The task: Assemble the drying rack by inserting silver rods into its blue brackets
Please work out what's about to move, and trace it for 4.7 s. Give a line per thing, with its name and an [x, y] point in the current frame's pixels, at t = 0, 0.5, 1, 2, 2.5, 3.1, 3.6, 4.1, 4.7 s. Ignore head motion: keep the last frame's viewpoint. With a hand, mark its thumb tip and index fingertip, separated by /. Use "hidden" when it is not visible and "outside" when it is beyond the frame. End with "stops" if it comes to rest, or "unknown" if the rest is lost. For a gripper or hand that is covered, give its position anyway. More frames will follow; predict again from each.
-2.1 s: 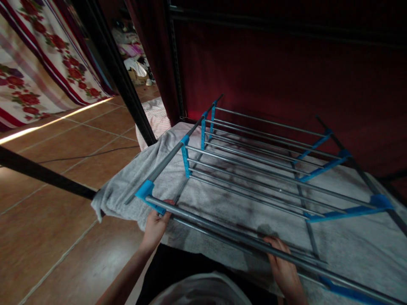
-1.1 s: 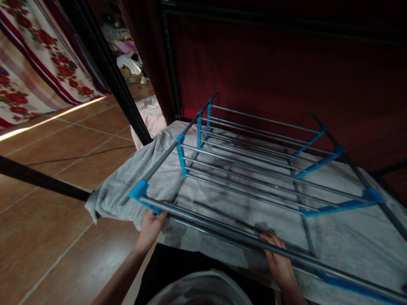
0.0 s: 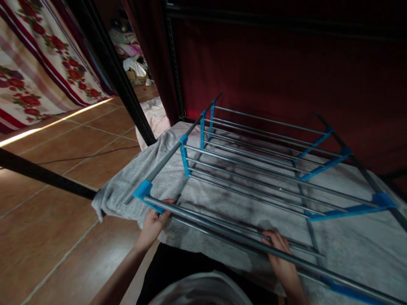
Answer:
silver metal rod: [247, 228] [245, 231] [245, 232] [244, 233] [238, 226] [241, 229] [243, 232] [243, 242] [232, 242]
right hand: [266, 242]/[262, 237] [269, 249]/[264, 242] [270, 253]/[264, 244] [271, 253]/[263, 243] [265, 246]/[261, 239] [264, 250]/[263, 242] [265, 248]/[261, 239] [278, 259]/[268, 246] [266, 259]/[258, 250]

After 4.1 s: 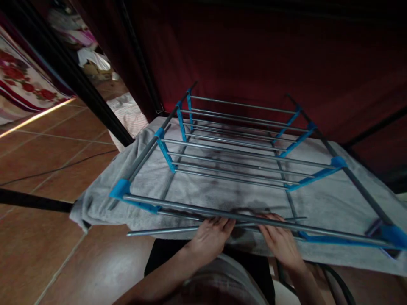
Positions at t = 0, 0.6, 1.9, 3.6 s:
silver metal rod: [232, 220] [222, 222] [240, 223] [237, 216]
left hand: [224, 233]/[237, 221] [213, 230]/[219, 225] [228, 226]/[234, 223] [233, 223]/[235, 218]
right hand: [262, 228]/[253, 220] [252, 230]/[246, 224] [265, 229]/[262, 225] [314, 237]/[316, 222]

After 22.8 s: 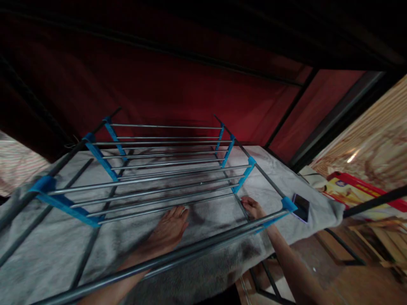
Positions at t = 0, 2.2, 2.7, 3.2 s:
left hand: [184, 222]/[188, 214] [202, 201]/[204, 199] [203, 204]/[204, 202] unknown

